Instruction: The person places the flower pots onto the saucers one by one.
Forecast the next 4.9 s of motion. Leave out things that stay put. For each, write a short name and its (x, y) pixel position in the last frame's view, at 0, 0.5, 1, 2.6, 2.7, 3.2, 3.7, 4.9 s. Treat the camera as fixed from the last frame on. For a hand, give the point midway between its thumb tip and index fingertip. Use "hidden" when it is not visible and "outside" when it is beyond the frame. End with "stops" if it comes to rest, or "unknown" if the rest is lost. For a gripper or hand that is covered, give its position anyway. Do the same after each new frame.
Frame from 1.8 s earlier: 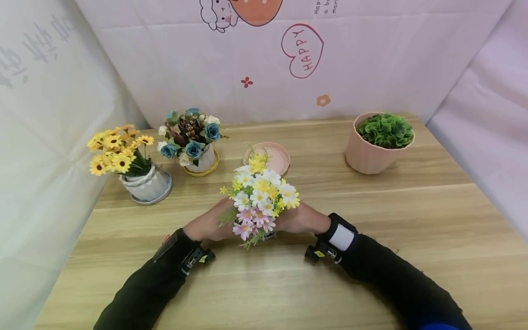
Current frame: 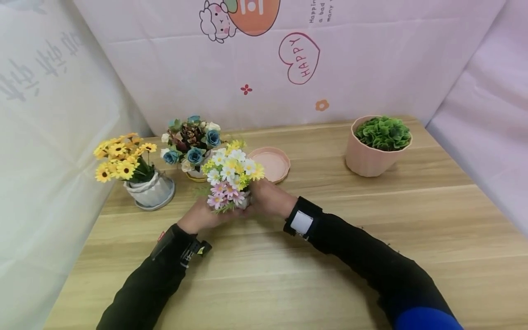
pot of white, pink and yellow daisies: (232, 182) (230, 171) (236, 156) (236, 135) stops
pink saucer: (268, 165) (268, 165) (268, 165) (268, 165) (268, 165) (268, 165) (268, 165) (294, 145)
left hand: (244, 197) (247, 183) (252, 170) unknown
right hand: (244, 194) (244, 188) (251, 178) (253, 156) (253, 156) (281, 148) (365, 142) (365, 154)

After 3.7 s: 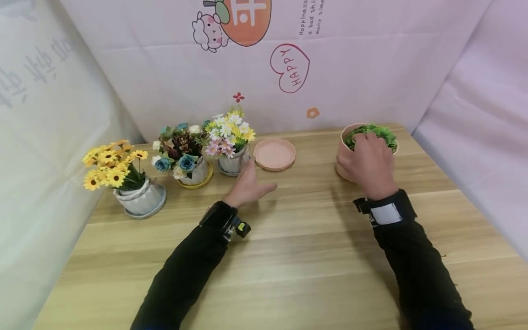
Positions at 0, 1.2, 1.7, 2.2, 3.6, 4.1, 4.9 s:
pink saucer: (275, 154) (276, 154) (277, 158) (279, 164) (277, 189) (273, 200) (268, 209)
left hand: (269, 168) (279, 154) (281, 158) (282, 163) (278, 189) (272, 199) (267, 210)
right hand: (353, 148) (354, 160) stops

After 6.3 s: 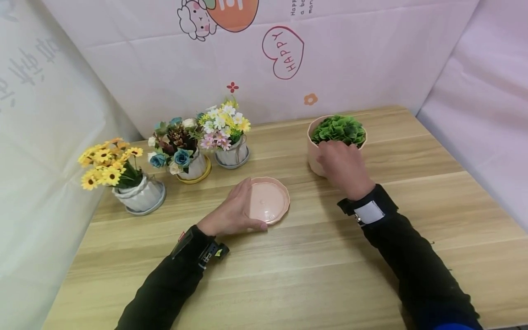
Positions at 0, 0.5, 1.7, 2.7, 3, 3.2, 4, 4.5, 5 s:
pink saucer: (266, 201) hidden hidden (264, 217) stops
pink pot with green plant: (336, 143) (324, 147) (303, 157) (265, 176) (261, 182) (260, 182) (262, 182) (262, 183) (265, 179)
right hand: (327, 158) (316, 164) (298, 176) (270, 198) (266, 205) (266, 208) (271, 183) (274, 181) (277, 177)

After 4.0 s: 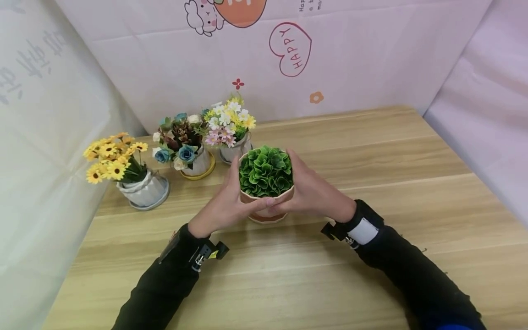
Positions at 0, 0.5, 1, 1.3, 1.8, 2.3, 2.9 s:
pink saucer: (267, 217) (267, 218) (268, 215) (274, 208) (283, 193) (288, 178) (290, 160)
pink pot with green plant: (266, 181) (267, 181) (269, 177) (275, 171) (285, 158) (290, 144) (292, 128)
left hand: (260, 172) (261, 172) (263, 169) (270, 160) (278, 149) (283, 134) (283, 119)
right hand: (276, 181) (279, 179) (282, 176) (287, 170) (295, 157) (300, 142) (307, 125)

